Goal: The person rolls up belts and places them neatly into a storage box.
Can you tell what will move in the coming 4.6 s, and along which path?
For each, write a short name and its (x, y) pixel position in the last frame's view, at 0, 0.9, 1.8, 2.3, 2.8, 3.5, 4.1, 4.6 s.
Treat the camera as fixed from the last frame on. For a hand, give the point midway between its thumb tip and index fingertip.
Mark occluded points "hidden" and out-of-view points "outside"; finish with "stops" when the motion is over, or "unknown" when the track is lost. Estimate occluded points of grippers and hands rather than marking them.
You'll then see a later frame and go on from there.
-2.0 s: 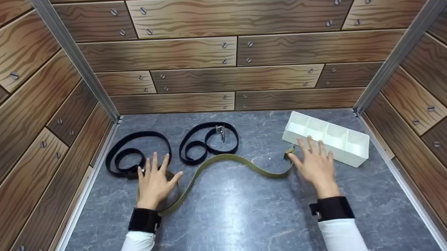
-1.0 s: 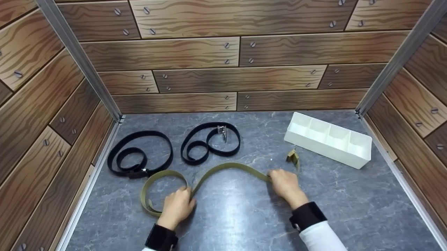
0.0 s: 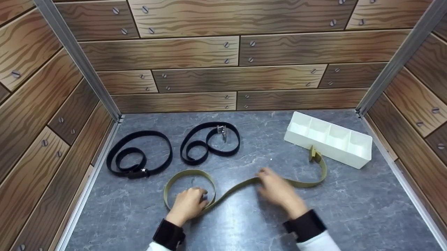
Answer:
olive green canvas belt: (237, 186) (229, 194) (245, 187) (264, 170) (262, 166) (262, 154) stops
left hand: (214, 198) (196, 194) (193, 187) (193, 187) (197, 186) (190, 186) (198, 184) (200, 184)
right hand: (263, 183) (241, 193) (259, 182) (248, 185) (228, 210) (249, 185) (245, 187) (240, 190)

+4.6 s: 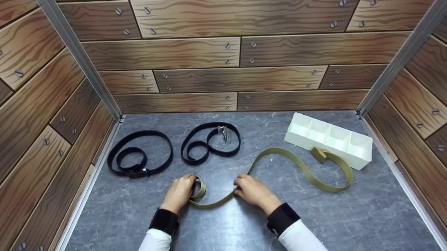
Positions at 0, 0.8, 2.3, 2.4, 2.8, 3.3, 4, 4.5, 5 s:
olive green canvas belt: (264, 153) (265, 147) (267, 144) (267, 143) (268, 144) (269, 144) (271, 146) (272, 149) (271, 151)
left hand: (200, 184) (205, 184) (203, 185) (203, 185) (206, 187) (211, 185) (205, 192) stops
right hand: (241, 190) (217, 195) (223, 187) (222, 188) (220, 194) (219, 191) (220, 200) stops

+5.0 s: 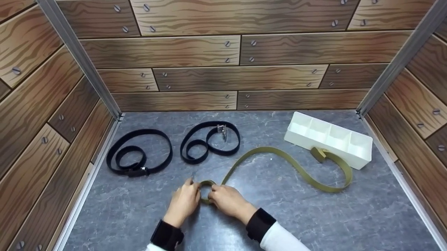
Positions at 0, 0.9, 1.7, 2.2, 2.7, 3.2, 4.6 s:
olive green canvas belt: (271, 150) (272, 156) (274, 165) (273, 166) (273, 170) stops

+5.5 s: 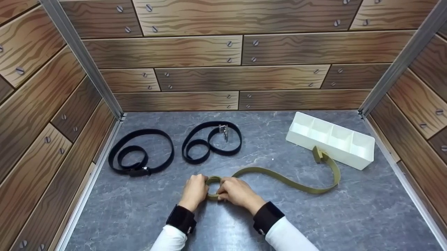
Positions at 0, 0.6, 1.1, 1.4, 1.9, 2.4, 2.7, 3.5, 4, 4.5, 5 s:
olive green canvas belt: (272, 174) (272, 176) (270, 176) (269, 175) (268, 180) (267, 179) (267, 180) (265, 177) (264, 175) (263, 172) (262, 170)

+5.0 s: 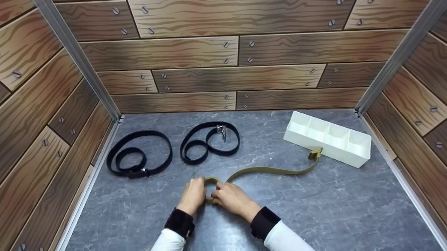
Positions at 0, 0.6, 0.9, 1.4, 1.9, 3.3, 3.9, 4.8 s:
olive green canvas belt: (260, 169) (260, 169) (259, 171) (258, 170) (254, 171) (249, 180) stops
left hand: (210, 187) (218, 182) (217, 182) (218, 182) (215, 186) (218, 183) (219, 183) (217, 188)
right hand: (220, 201) (223, 200) (224, 200) (225, 199) (229, 194) (227, 199) (227, 202) (227, 202)

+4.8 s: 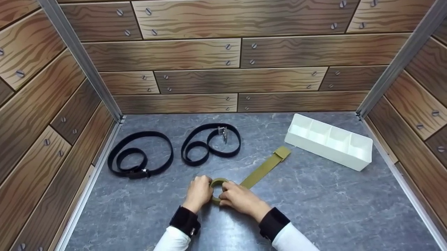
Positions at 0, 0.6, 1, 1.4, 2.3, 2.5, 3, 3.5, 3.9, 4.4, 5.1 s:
olive green canvas belt: (247, 183) (247, 182) (245, 184) (245, 182) (245, 183) (244, 183) (225, 183) stops

